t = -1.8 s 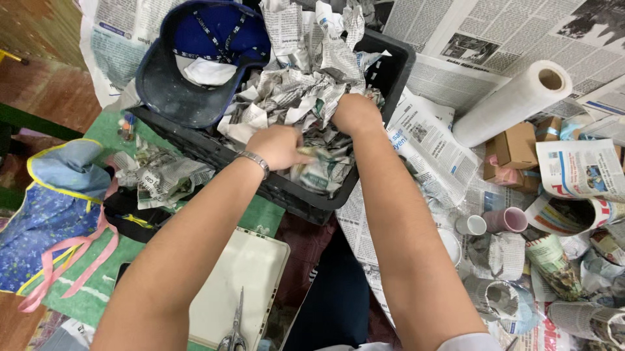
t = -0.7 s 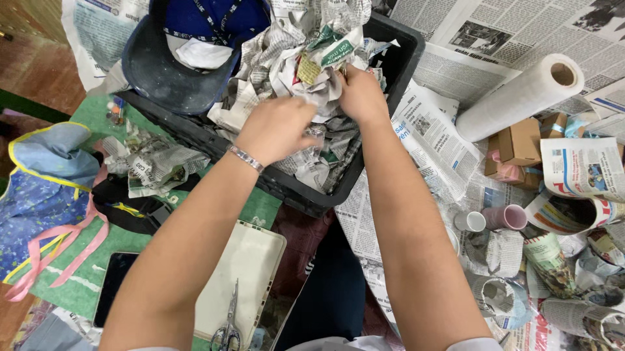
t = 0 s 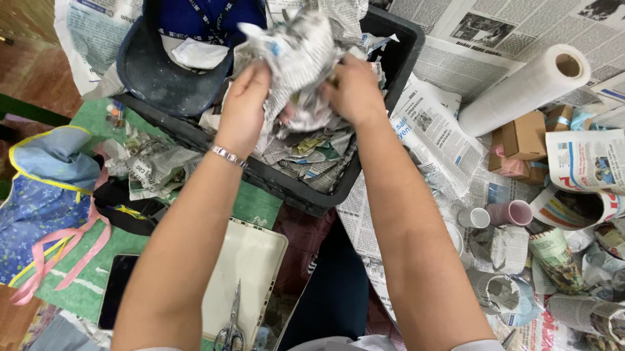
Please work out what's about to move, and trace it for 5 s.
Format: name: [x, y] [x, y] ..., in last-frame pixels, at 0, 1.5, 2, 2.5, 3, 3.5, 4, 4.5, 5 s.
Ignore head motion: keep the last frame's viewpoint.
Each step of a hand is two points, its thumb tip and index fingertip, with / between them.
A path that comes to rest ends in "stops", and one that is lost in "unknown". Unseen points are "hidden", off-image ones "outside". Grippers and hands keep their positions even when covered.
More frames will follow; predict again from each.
left hand: [265, 71]/[282, 71] outside/[441, 350] outside outside outside outside [401, 338]/[397, 325] [382, 344]/[383, 338] [395, 346]/[377, 343]
right hand: [322, 96]/[325, 80] outside outside outside outside outside outside outside outside

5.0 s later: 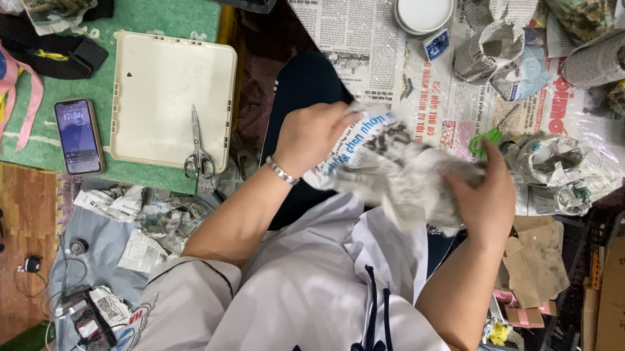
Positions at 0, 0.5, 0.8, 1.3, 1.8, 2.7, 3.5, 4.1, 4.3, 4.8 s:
newspaper sheet with blue headline: [395, 171] [406, 173] [419, 177] [417, 172] [420, 155] [410, 108] [411, 103] [413, 92] [418, 87] [408, 98]
green-handled scissors: [490, 137] [490, 137] [490, 137] [490, 137] [490, 137] [490, 137] [486, 122] [482, 137] stops
left hand: [359, 121]/[340, 126] [412, 152]/[407, 89] [396, 145]/[386, 121] [399, 143]/[397, 113] [395, 104]/[386, 73] [421, 140]/[429, 112] [409, 122]/[418, 101] [404, 120]/[395, 79] [405, 114]/[397, 75] [371, 131]/[361, 104]
right hand: [447, 177]/[482, 146] [433, 146]/[433, 133] [460, 149]/[465, 137] [470, 152]/[473, 141] [477, 138]/[473, 135] [431, 154]/[427, 149] [468, 124]/[483, 120] [466, 137]/[491, 147] [467, 139]/[495, 148] [473, 143]/[486, 151]

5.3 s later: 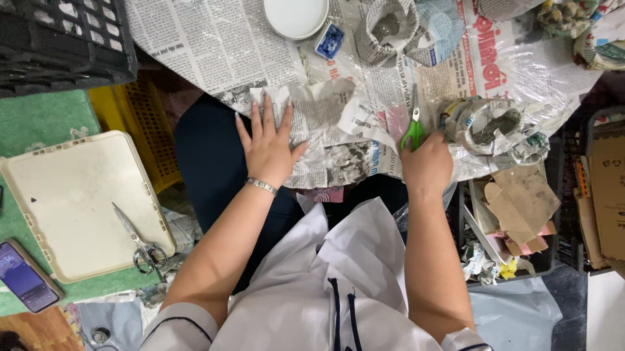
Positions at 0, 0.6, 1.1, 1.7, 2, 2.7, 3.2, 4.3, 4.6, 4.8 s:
newspaper sheet with blue headline: [318, 133] [321, 118] [320, 117] [306, 115] [302, 124] [316, 112] [327, 120] [348, 131] [343, 131] [340, 129]
green-handled scissors: [414, 127] [421, 145] [401, 186] [336, 218] [326, 206] [407, 164] [388, 137] [341, 226] [336, 213] [334, 205]
left hand: [307, 143]/[289, 105] [308, 123]/[283, 89] [308, 122]/[284, 89] [307, 125]/[283, 88] [289, 124]/[284, 92] [321, 141]/[331, 110] [333, 156]/[322, 118] [303, 151]/[307, 148] stops
right hand: [406, 143]/[430, 142] [418, 148]/[431, 152] [409, 196]/[414, 186] [327, 231]/[337, 219] [316, 212]/[323, 208] [387, 174]/[409, 159] [370, 141]/[395, 130] [333, 235]/[333, 231] [331, 220]/[330, 225] [332, 212]/[329, 219]

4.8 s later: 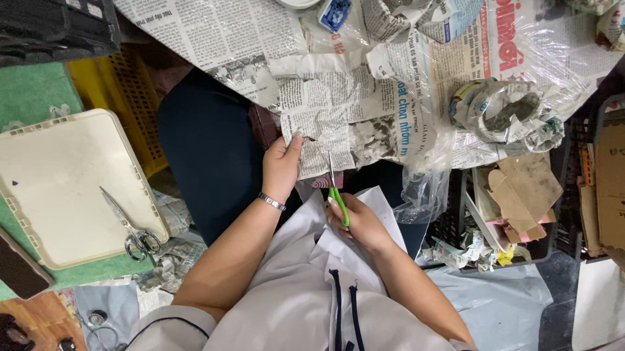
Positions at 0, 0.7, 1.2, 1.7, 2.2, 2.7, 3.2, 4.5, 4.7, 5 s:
newspaper sheet with blue headline: [344, 113] [339, 111] [331, 110] [334, 108] [317, 107] [322, 112] stops
green-handled scissors: [334, 193] [332, 185] [332, 179] [349, 209] [338, 181] [330, 164] [330, 164] [335, 168] [337, 167] [329, 156]
left hand: [299, 137]/[305, 135] [300, 137]/[299, 137] [300, 138]/[298, 141] [299, 137]/[300, 140] [293, 137]/[296, 155] [296, 142]/[305, 158] [299, 143]/[301, 164] [301, 138]/[304, 155] [303, 140]/[305, 157] [308, 145]/[307, 163]
right hand: [333, 201]/[329, 208] [334, 195]/[331, 204] [331, 188]/[334, 197] [342, 220]/[345, 217] [333, 186]/[340, 200] [329, 170]/[330, 188] [331, 171]/[332, 185] [332, 165]/[334, 178] [334, 163]/[338, 178] [335, 163]/[340, 175]

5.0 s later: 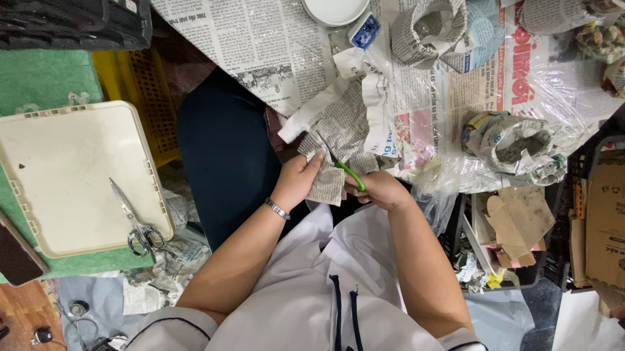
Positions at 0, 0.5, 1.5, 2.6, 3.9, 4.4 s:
newspaper sheet with blue headline: [342, 122] [340, 118] [358, 111] [325, 128] [311, 116] [311, 121]
green-handled scissors: [341, 166] [340, 164] [382, 180] [368, 195] [344, 173] [339, 169]
left hand: [322, 154]/[318, 171] [326, 163]/[317, 178] [318, 184]/[309, 191] [297, 157]/[276, 146] [292, 174]/[300, 175] [299, 176]/[305, 183]
right hand: [346, 174]/[349, 185] [342, 172]/[349, 182] [382, 194]/[390, 180] [375, 209]/[376, 193] [346, 186]/[356, 180] [346, 180]/[353, 175]

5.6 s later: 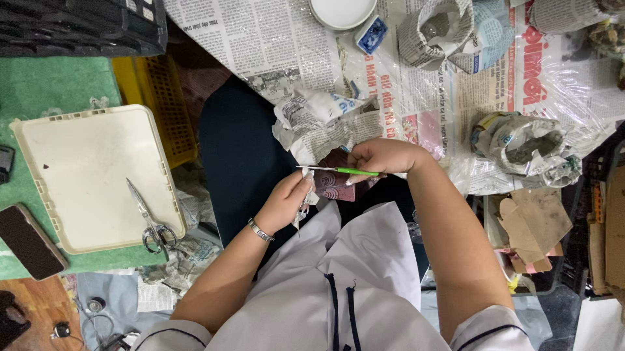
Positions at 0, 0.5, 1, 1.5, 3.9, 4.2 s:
newspaper sheet with blue headline: [324, 122] [326, 118] [363, 92] [369, 109] [369, 109] [374, 115]
green-handled scissors: [346, 171] [347, 163] [413, 122] [423, 122] stops
small newspaper scrap: [306, 198] [316, 190] [327, 177] [336, 189] hidden hidden
left hand: [310, 179]/[313, 192] [321, 183]/[319, 190] [331, 154]/[343, 153] [307, 129]/[333, 148] [55, 96]/outside [361, 154]/[347, 70]
right hand: [351, 183]/[355, 177] [351, 174]/[354, 162] [413, 152]/[435, 110] [362, 194]/[378, 142] [413, 149]/[429, 118] [422, 145]/[425, 118]

